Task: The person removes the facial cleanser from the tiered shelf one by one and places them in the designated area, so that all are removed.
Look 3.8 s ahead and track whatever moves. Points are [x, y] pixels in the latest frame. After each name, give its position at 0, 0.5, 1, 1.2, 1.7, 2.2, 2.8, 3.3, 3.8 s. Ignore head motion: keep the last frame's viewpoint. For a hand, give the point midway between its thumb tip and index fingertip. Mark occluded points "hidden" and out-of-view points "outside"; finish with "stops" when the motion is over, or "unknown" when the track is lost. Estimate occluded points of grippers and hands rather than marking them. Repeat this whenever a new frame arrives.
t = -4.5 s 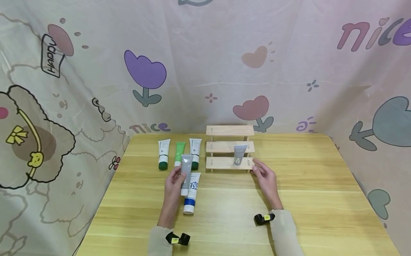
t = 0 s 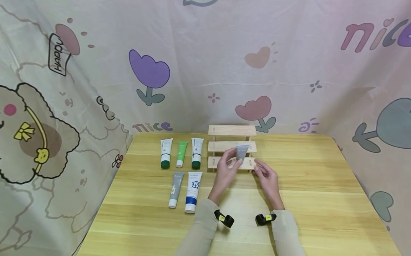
gray facial cleanser tube: [241, 154] [241, 155] [236, 159] [232, 161] [223, 161] [212, 165] [196, 169] [183, 172] [169, 178]
left hand: [236, 155] [238, 156] [234, 159] [230, 161] [220, 160] [207, 164] [189, 170] [175, 173] [161, 180]

